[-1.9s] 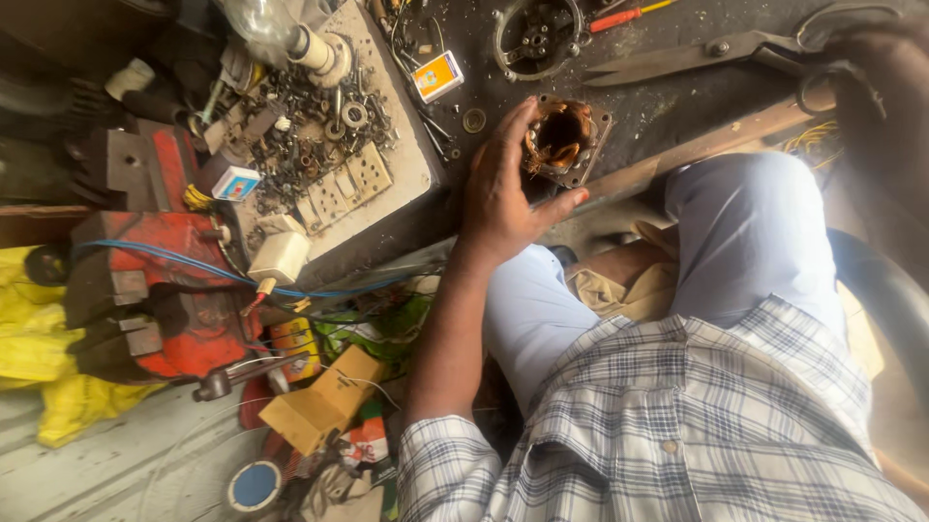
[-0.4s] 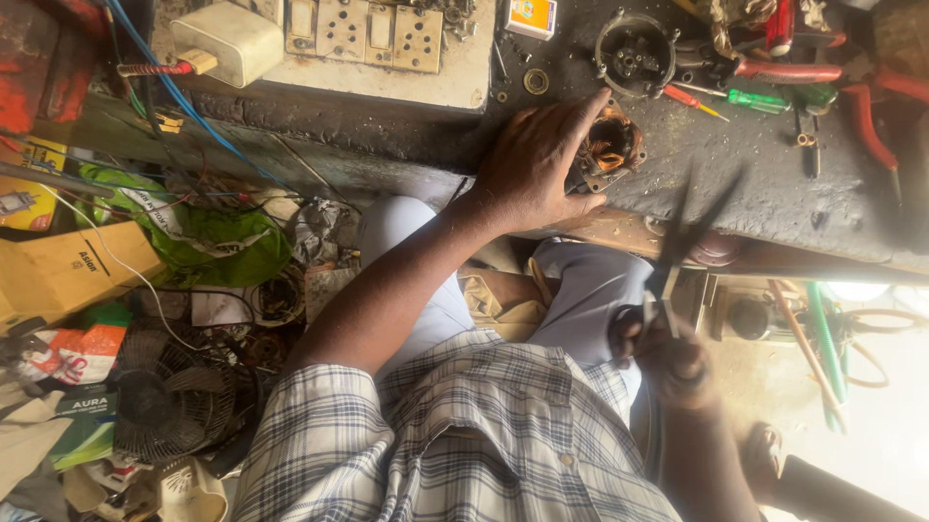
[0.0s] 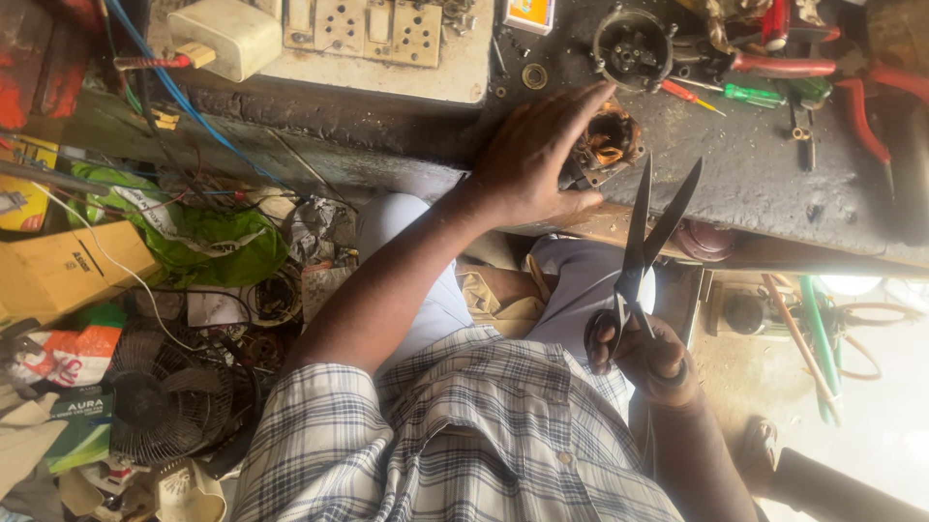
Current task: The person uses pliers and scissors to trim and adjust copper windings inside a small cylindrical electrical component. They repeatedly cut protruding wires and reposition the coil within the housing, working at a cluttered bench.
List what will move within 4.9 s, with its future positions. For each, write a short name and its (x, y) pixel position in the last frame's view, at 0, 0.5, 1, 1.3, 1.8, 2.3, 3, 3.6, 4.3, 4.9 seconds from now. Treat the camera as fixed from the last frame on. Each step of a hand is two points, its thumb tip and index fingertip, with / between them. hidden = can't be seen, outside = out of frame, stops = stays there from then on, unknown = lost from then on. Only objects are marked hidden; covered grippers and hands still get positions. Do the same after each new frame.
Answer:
large metal scissors: (633, 273) (631, 269) (622, 259) (623, 266) (620, 262) (575, 221) (519, 153) (543, 155) (548, 153) (553, 160)
large red-handled screwdriver: (777, 20) (777, 20) (777, 20) (777, 20) (777, 20) (777, 20) (747, 167) (600, 259) stops
left hand: (598, 190)/(605, 81) (625, 301)/(649, 274) (616, 278)/(624, 241) (600, 285)/(627, 247) (600, 279)/(622, 245) (572, 249)/(574, 216) (519, 179)/(513, 140) (541, 179)/(534, 139) (537, 178)/(539, 137) (532, 184)/(539, 147)
right hand: (688, 354)/(605, 337) (656, 359)/(594, 341) (628, 293)/(637, 289) (616, 281)/(629, 278) (613, 278)/(627, 272) (756, 66)/(821, 22) (721, 208)/(761, 173) (619, 296)/(633, 282) (614, 300)/(624, 282) (618, 299)/(620, 275)

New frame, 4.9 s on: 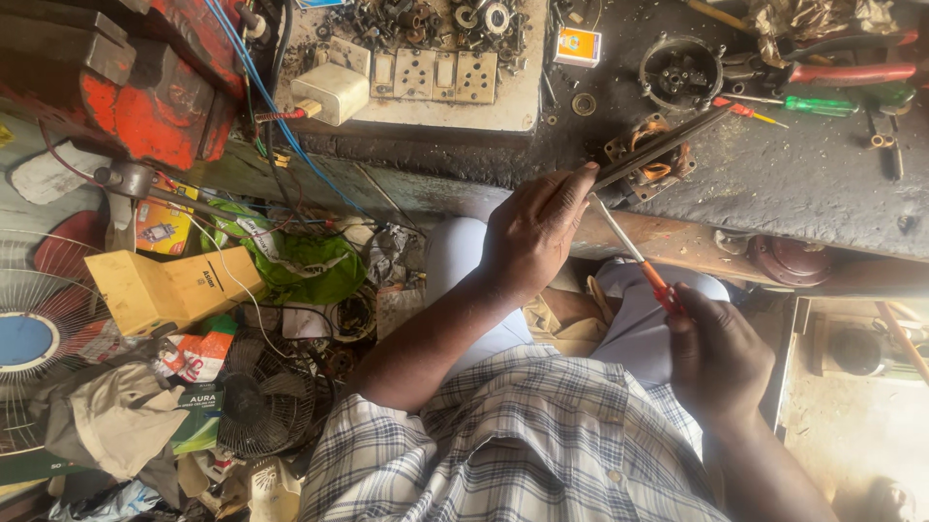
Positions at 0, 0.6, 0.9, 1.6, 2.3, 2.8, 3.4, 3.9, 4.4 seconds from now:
large metal scissors: (604, 177) (609, 180) (612, 187) (605, 185) (608, 192) (612, 197) (574, 192) (582, 215) (702, 291)
large red-handled screwdriver: (653, 276) (655, 281) (655, 286) (652, 287) (656, 288) (658, 292) (770, 264) (927, 75) (927, 75)
left hand: (586, 201)/(590, 165) (590, 203)/(594, 171) (589, 209)/(599, 176) (592, 210)/(592, 175) (592, 214)/(595, 180) (591, 220)/(601, 183) (575, 216)/(577, 187) (581, 245)/(587, 227) (692, 311)/(717, 283)
right hand: (680, 313)/(683, 288) (662, 315)/(679, 301) (664, 313)/(680, 299) (659, 313)/(676, 299) (661, 314)/(677, 304) (662, 319)/(680, 307) (760, 304)/(773, 283) (799, 238)/(773, 230) (644, 371)/(628, 350)

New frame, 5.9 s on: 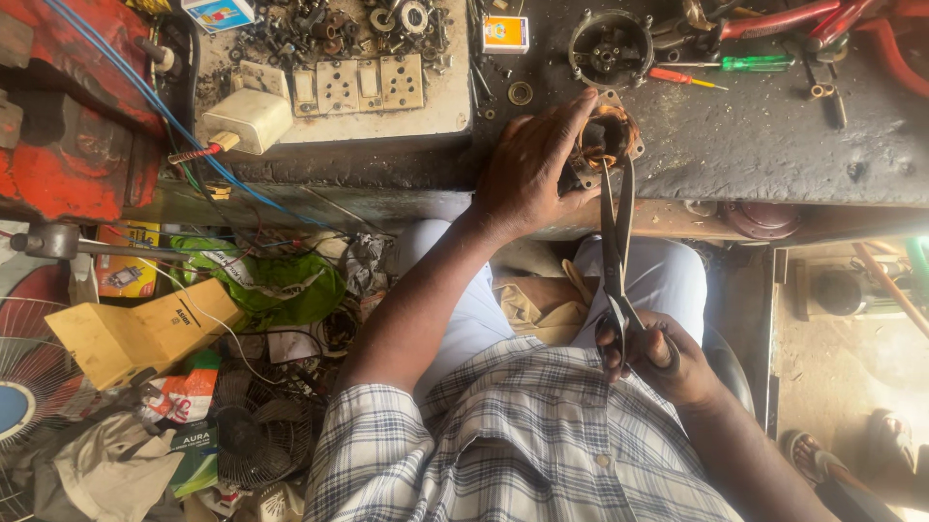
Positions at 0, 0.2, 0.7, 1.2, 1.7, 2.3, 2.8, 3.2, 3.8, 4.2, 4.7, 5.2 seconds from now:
large metal scissors: (614, 276) (612, 271) (609, 247) (603, 251) (610, 272) (771, 159) (760, 119) stops
motor stator with copper windings: (602, 141) (604, 143) (607, 144) (608, 143) (602, 138) (599, 148) (597, 143) (619, 145) (610, 145) (608, 151) (593, 167) (597, 163)
left hand: (598, 194)/(588, 93) (598, 196)/(591, 99) (596, 199)/(598, 107) (597, 199)/(591, 106) (600, 193)/(578, 95) (610, 201)/(585, 99) (598, 180)/(593, 138) (602, 166)/(591, 156) (590, 155)/(592, 150) (588, 154)/(592, 153) (591, 156)/(603, 134) (595, 162)/(602, 140)
right hand: (668, 339)/(605, 341) (668, 331)/(602, 334) (673, 299)/(600, 314) (613, 306)/(599, 317) (611, 338)/(598, 337) (807, 239)/(809, 219) (723, 176)/(739, 138) (618, 171)/(633, 112) (635, 161)/(647, 139) (635, 158)/(652, 124) (605, 166)/(598, 143) (608, 175)/(604, 129)

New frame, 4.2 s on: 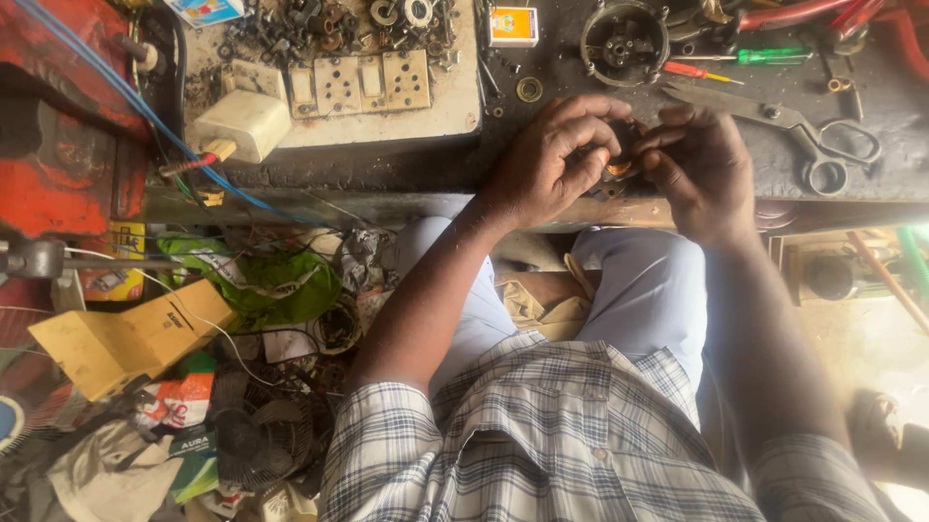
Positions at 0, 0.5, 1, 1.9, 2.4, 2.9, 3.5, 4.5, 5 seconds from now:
motor stator with copper windings: (624, 151) (613, 167) (619, 163) (618, 158) (619, 156) (626, 153) (616, 150) (605, 148) (605, 145)
left hand: (602, 154)/(606, 152) (605, 156)/(618, 133) (610, 161)/(616, 138) (614, 176)/(614, 146) (611, 183)/(603, 160) (608, 169)/(607, 150) (599, 164)/(607, 149) (590, 173)/(601, 145) (571, 172)/(598, 149)
right hand: (649, 157)/(667, 122) (622, 167)/(616, 144) (625, 176)/(621, 129) (634, 164)/(644, 120) (643, 162)/(654, 122) (645, 171)/(677, 137) (614, 198)/(611, 167) (629, 184)/(615, 162) (624, 179)/(623, 160)

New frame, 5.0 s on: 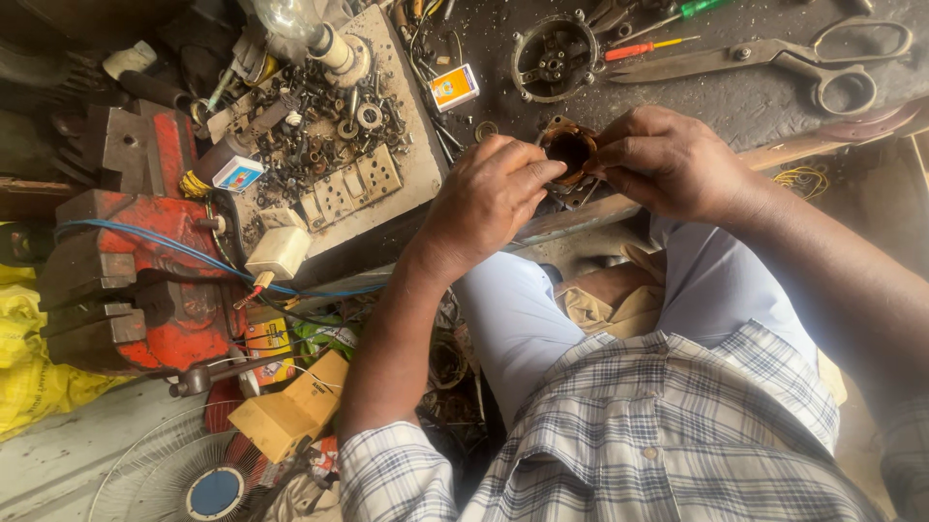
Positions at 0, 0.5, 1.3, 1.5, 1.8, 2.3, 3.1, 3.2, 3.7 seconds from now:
left hand: (543, 193)/(557, 166) (547, 193)/(552, 180) (569, 178)/(558, 175) (566, 177)/(555, 175) (563, 173)/(553, 169) (563, 174)/(551, 171) (564, 164)/(555, 163) (563, 164)/(554, 163) (581, 193)/(545, 120)
right hand: (607, 176)/(595, 161) (601, 169)/(605, 161) (602, 196)/(603, 162) (603, 198)/(605, 162) (603, 200)/(604, 166) (602, 199)/(606, 167) (600, 197)/(613, 163) (600, 196)/(611, 163) (604, 194)/(608, 146)

